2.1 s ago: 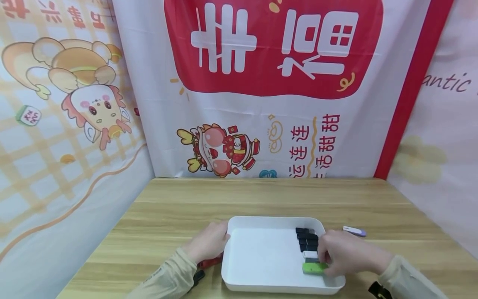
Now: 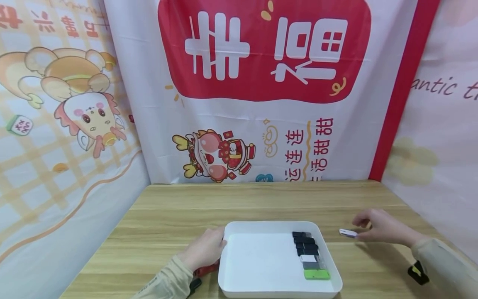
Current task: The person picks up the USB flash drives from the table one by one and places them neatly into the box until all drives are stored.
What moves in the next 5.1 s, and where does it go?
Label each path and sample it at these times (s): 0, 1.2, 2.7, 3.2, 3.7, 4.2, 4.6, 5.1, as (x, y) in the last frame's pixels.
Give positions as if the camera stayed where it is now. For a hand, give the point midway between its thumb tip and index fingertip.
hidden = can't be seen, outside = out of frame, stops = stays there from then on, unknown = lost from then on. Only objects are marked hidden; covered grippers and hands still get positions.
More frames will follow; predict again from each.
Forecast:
white and purple USB drive: (349, 233) (350, 234) (342, 222) (339, 222) (332, 232) (325, 244) (320, 257) (317, 277)
right hand: (349, 233) (352, 237) (343, 228) (339, 229) (333, 238) (326, 249) (320, 263) (316, 279)

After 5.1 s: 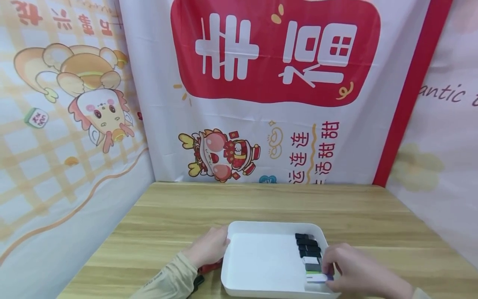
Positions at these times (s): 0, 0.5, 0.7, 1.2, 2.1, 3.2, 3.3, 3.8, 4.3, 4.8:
left hand: (228, 236) (228, 236) (228, 236) (227, 235) (228, 235) (219, 227) (211, 223) (184, 237) (192, 243) (194, 246)
right hand: (318, 280) (325, 282) (324, 282) (321, 278) (324, 250) (323, 255) stops

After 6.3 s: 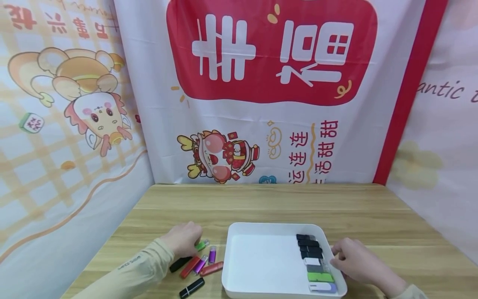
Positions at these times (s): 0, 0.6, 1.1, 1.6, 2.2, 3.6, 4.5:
small green USB drive with clear cap: (202, 245) (203, 246) (203, 240) (216, 233) (235, 233) (242, 239) (245, 241)
left hand: (192, 250) (193, 251) (192, 246) (204, 236) (225, 237) (233, 240) (234, 238)

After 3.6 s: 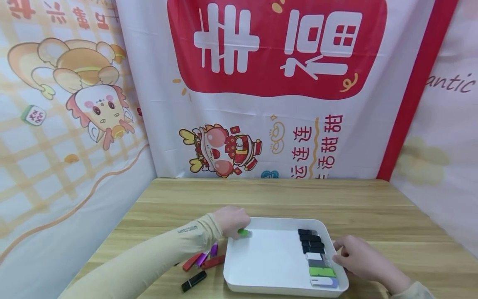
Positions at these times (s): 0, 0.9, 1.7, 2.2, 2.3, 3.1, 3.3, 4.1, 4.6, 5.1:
left hand: (234, 233) (235, 231) (239, 227) (233, 224) (227, 225) (194, 242) (193, 243) (182, 250) (174, 259) (179, 259)

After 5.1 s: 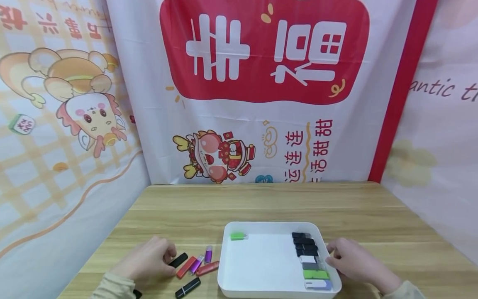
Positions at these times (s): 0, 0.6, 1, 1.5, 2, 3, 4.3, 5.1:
plain black USB drive: (178, 261) (178, 261) (178, 261) (178, 261) (179, 254) (185, 248) (198, 242) (211, 233)
left hand: (172, 266) (170, 267) (171, 266) (171, 264) (174, 258) (181, 250) (192, 245) (206, 237)

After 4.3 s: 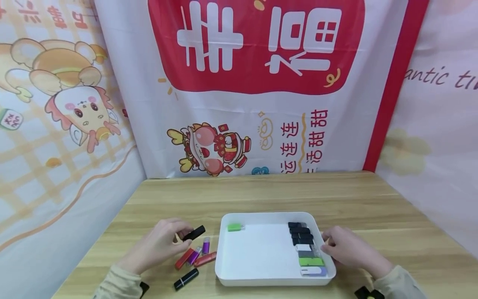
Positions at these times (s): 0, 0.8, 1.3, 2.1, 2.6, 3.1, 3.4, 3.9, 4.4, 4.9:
plain black USB drive: (194, 233) (207, 225) (219, 221) (232, 226) (236, 234) (236, 233) (237, 231) (241, 231) (235, 231) (235, 231)
left hand: (189, 237) (202, 228) (215, 224) (226, 229) (229, 236) (226, 232) (227, 231) (233, 228) (200, 231) (190, 250)

